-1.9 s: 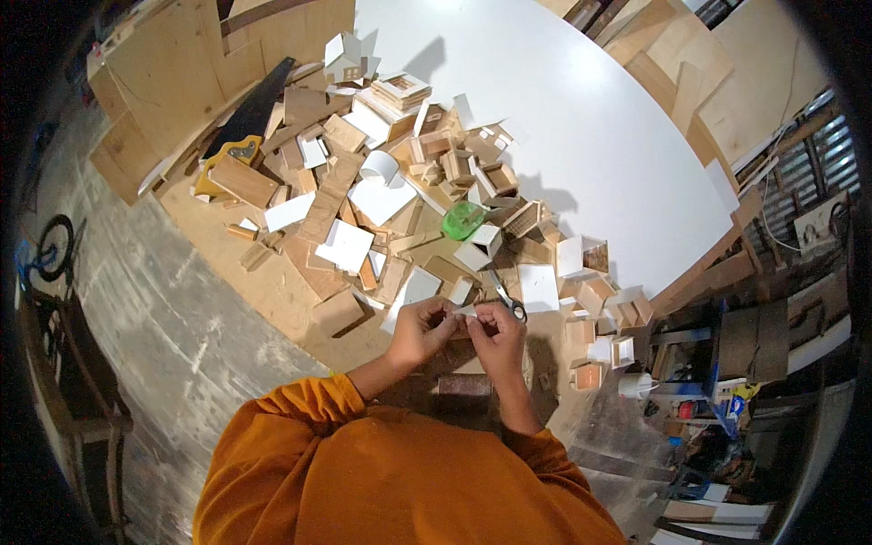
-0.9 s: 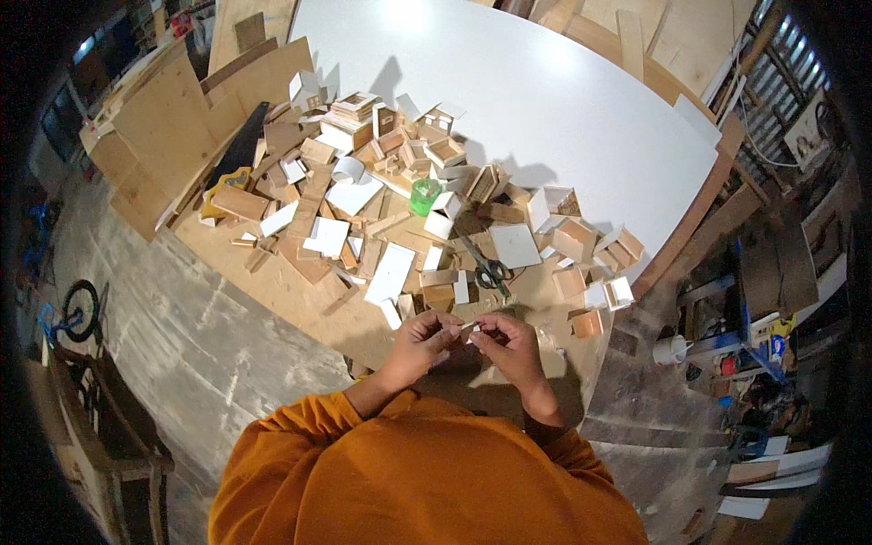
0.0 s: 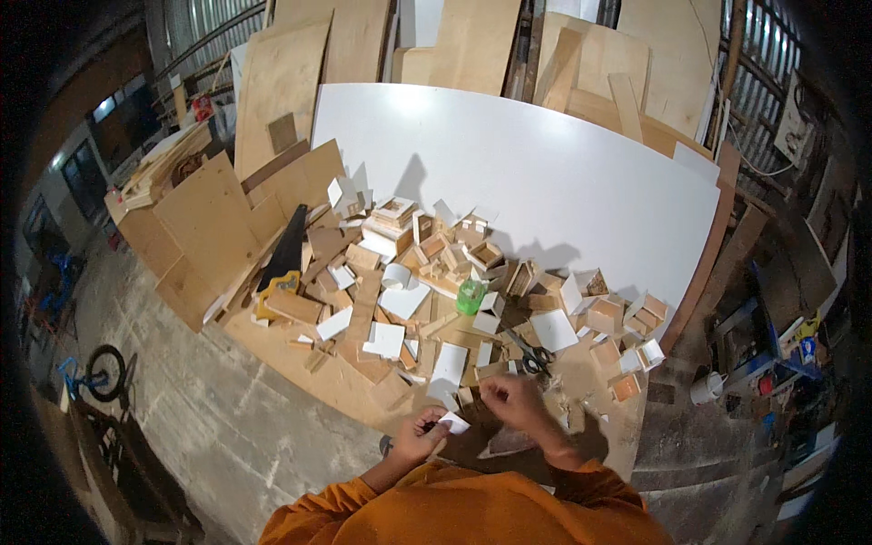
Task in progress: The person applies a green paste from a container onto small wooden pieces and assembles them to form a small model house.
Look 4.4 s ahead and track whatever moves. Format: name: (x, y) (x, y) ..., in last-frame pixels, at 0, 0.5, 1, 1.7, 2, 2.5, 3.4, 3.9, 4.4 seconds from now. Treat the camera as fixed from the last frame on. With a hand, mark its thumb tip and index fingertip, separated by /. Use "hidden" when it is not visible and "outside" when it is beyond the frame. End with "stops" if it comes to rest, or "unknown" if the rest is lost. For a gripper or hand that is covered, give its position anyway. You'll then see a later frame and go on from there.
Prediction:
green plastic paste cup: (470, 297) (474, 295) (438, 304) (458, 379) (499, 400) (528, 421) (523, 420) (525, 421) (508, 411)
flat wooden applicator stick: hidden hidden hidden (471, 370) (519, 394) hidden hidden (547, 422) (556, 407)
small flat white piece: (454, 424) (391, 350) hidden hidden hidden hidden hidden hidden hidden
left hand: (447, 424)/(449, 418) (389, 354)/(395, 342) (424, 344)/(414, 299) (469, 395)/(466, 356) (508, 418)/(509, 375) (531, 438)/(548, 390) (530, 440)/(534, 377) (523, 439)/(536, 369) (510, 429)/(510, 357)
right hand: (484, 392)/(486, 386) (484, 301)/(485, 296) (453, 319)/(450, 314) (478, 383)/(476, 370) (532, 413)/(529, 396) (552, 436)/(552, 422) (544, 424)/(547, 414) (552, 411)/(547, 409) (579, 403)/(572, 401)

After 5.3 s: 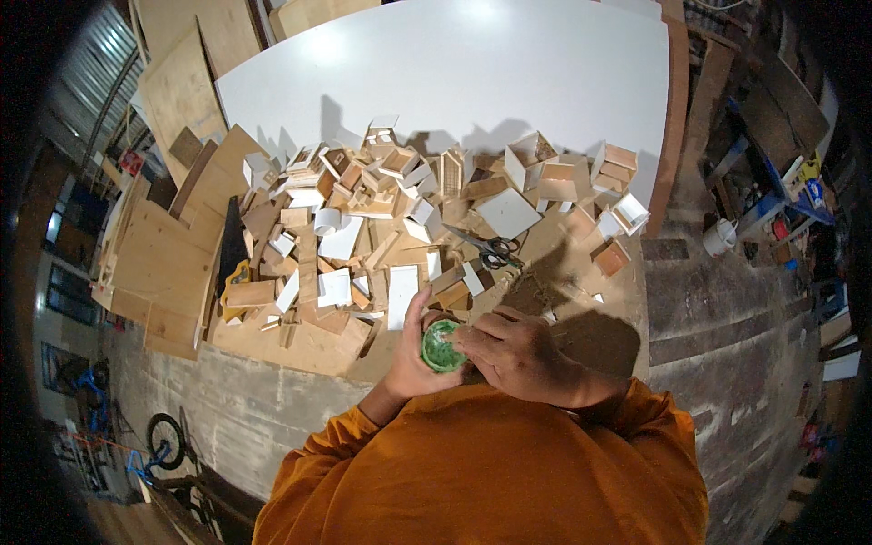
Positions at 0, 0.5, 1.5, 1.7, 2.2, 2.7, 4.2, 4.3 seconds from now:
green plastic paste cup: (443, 346) (448, 360) (450, 344) (452, 345) (466, 345) (434, 351) (431, 364) (431, 364)
flat wooden applicator stick: (448, 337) hidden hidden hidden hidden (472, 326) (531, 330) (529, 329)
left hand: (466, 373)/(423, 286) (462, 373)/(438, 297) (459, 357)/(424, 283) (463, 362)/(431, 281) (467, 360)/(451, 289) (456, 364)/(417, 308) (430, 238)/(423, 192) (431, 238)/(422, 192)
right hand: (475, 352)/(470, 342) (459, 353)/(454, 343) (476, 354)/(464, 334) (474, 353)/(467, 341) (479, 334)/(484, 332) (497, 319)/(493, 329) (547, 333)/(542, 333) (547, 333)/(542, 333)

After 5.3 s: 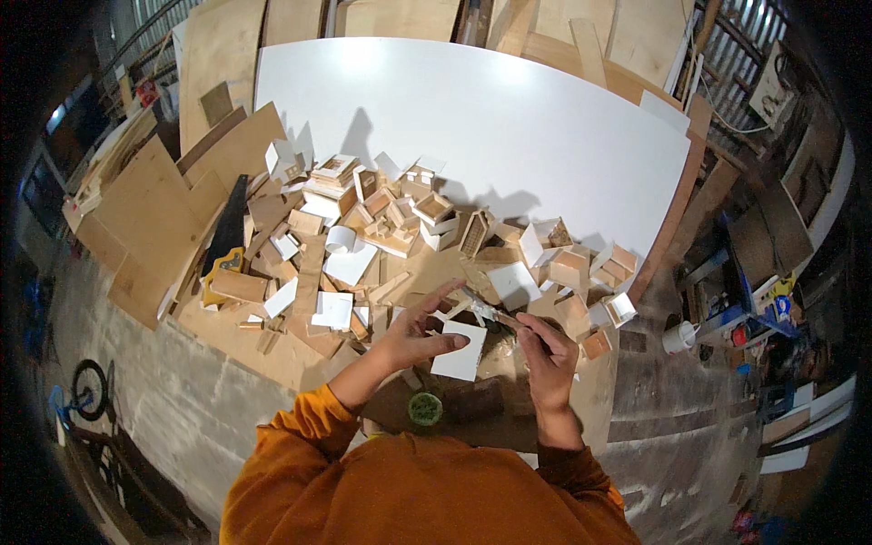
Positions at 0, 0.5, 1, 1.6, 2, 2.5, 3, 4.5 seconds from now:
flat wooden applicator stick: (497, 316) (497, 326) (509, 340) (506, 345) (488, 348) (487, 348) (496, 352) (465, 354)
small white wooden model house: (459, 342) (459, 351) (458, 352) (458, 367) (456, 373) (456, 380) (452, 375) (432, 382)
left hand: (463, 343)/(461, 284) (462, 349)/(465, 296) (461, 353)/(463, 296) (465, 375)/(467, 312) (465, 381)/(467, 320) (467, 387)/(474, 329) (463, 386)/(461, 330) (446, 385)/(437, 324)
right hand: (520, 331)/(520, 315) (521, 342)/(523, 328) (540, 354)/(539, 339) (537, 354)/(538, 340) (530, 356)/(526, 343) (525, 353)/(521, 341) (531, 352)/(527, 341) (501, 365)/(495, 352)

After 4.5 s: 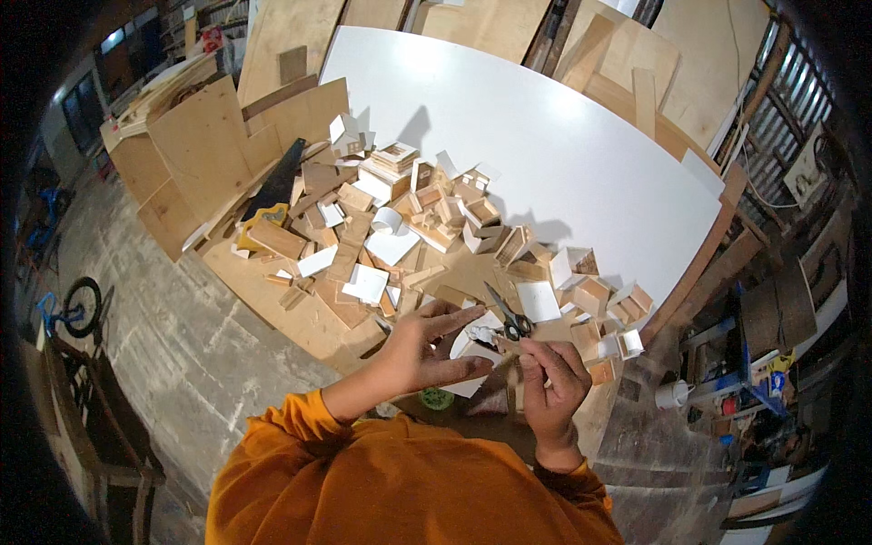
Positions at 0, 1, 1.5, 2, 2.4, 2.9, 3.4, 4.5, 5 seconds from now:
green plastic paste cup: (436, 398) (436, 398) (436, 398) (436, 398) (436, 398) (436, 398) (436, 398) (453, 408) (461, 438)
flat wooden applicator stick: (499, 341) (519, 329) (529, 331) (524, 338) (515, 354) (445, 391) (440, 393) (465, 408) (447, 426)
small white wooden model house: (471, 354) (479, 344) (477, 342) (469, 339) (429, 330) (395, 352) (387, 358) stops
left hand: (474, 367)/(478, 309) (482, 356)/(481, 302) (481, 355)/(482, 301) (469, 349)/(474, 296) (422, 345)/(407, 286) (397, 372)/(364, 323) (393, 378)/(358, 332) (457, 422)/(451, 384) (471, 446)/(464, 414)
right hand: (529, 358)/(526, 343) (536, 349)/(542, 336) (558, 329)/(547, 328) (556, 334)/(546, 336) (540, 353)/(534, 351) (461, 401)/(461, 393) (450, 398)/(450, 393) (476, 415)/(478, 409) (480, 434)/(483, 433)

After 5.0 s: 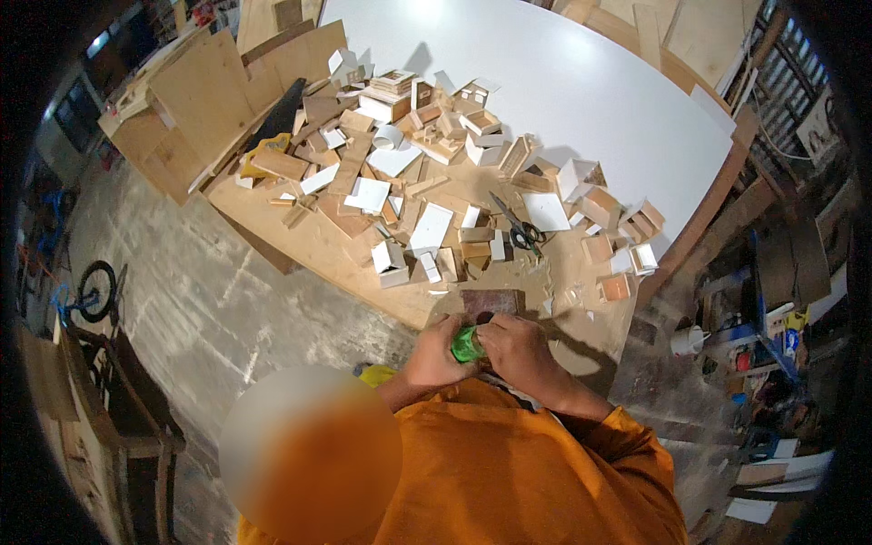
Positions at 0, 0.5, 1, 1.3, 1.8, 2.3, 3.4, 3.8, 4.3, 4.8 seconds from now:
green plastic paste cup: (466, 345) (421, 369) (366, 372) (360, 385) (380, 402) (440, 415) (483, 397) (470, 380) (474, 384) (477, 394)
flat wooden applicator stick: (449, 329) (430, 349) (412, 367) (417, 380) hidden hidden (495, 380) (501, 370) (517, 371) (491, 386)
left hand: (477, 357)/(469, 321) (428, 382)/(429, 341) (380, 389)/(379, 346) (372, 397)/(372, 355) (392, 413)/(398, 369) (434, 429)/(460, 355) (461, 406)/(496, 336) (453, 395)/(477, 327) (460, 393)/(477, 335) (471, 396)/(484, 345)
right hand: (485, 339)/(489, 338) (442, 355)/(444, 351) (440, 365)/(436, 362) (448, 377)/(440, 375) (410, 422)/(406, 409) (464, 419)/(464, 412) (504, 370)/(489, 378) (529, 363)/(516, 365) (550, 377)/(537, 370) (505, 417)/(508, 400)

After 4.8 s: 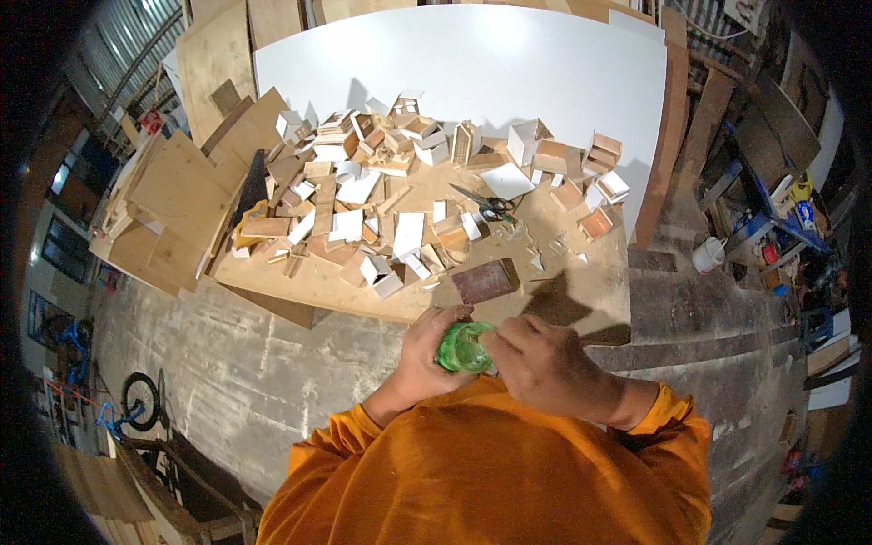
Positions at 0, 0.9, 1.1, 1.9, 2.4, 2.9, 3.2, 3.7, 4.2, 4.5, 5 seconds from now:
green plastic paste cup: (465, 347) (425, 361) (429, 363) (453, 352) (465, 356) (457, 344) (445, 344) (440, 357) (434, 360) (427, 363) (422, 369)
flat wooden applicator stick: (480, 339) (468, 371) (455, 374) (471, 343) (487, 349) (486, 338) (495, 333) (494, 350) (458, 363) (433, 357) hidden
left hand: (476, 360)/(467, 308) (456, 364)/(393, 317) (447, 364)/(394, 315) (450, 371)/(444, 308) (457, 375)/(463, 304) (454, 362)/(445, 307) (453, 361)/(431, 308) (457, 370)/(424, 315) (464, 366)/(433, 329) (461, 367)/(423, 330) (462, 373)/(427, 337)
right hand: (503, 364)/(498, 348) (506, 383)/(499, 364) (492, 400)/(477, 375) (480, 346)/(485, 343) (495, 349)/(491, 351) (511, 334)/(503, 338) (524, 332)/(514, 332) (524, 355)/(521, 337) (491, 385)/(485, 362) (464, 397)/(462, 378) (450, 398)/(445, 385)

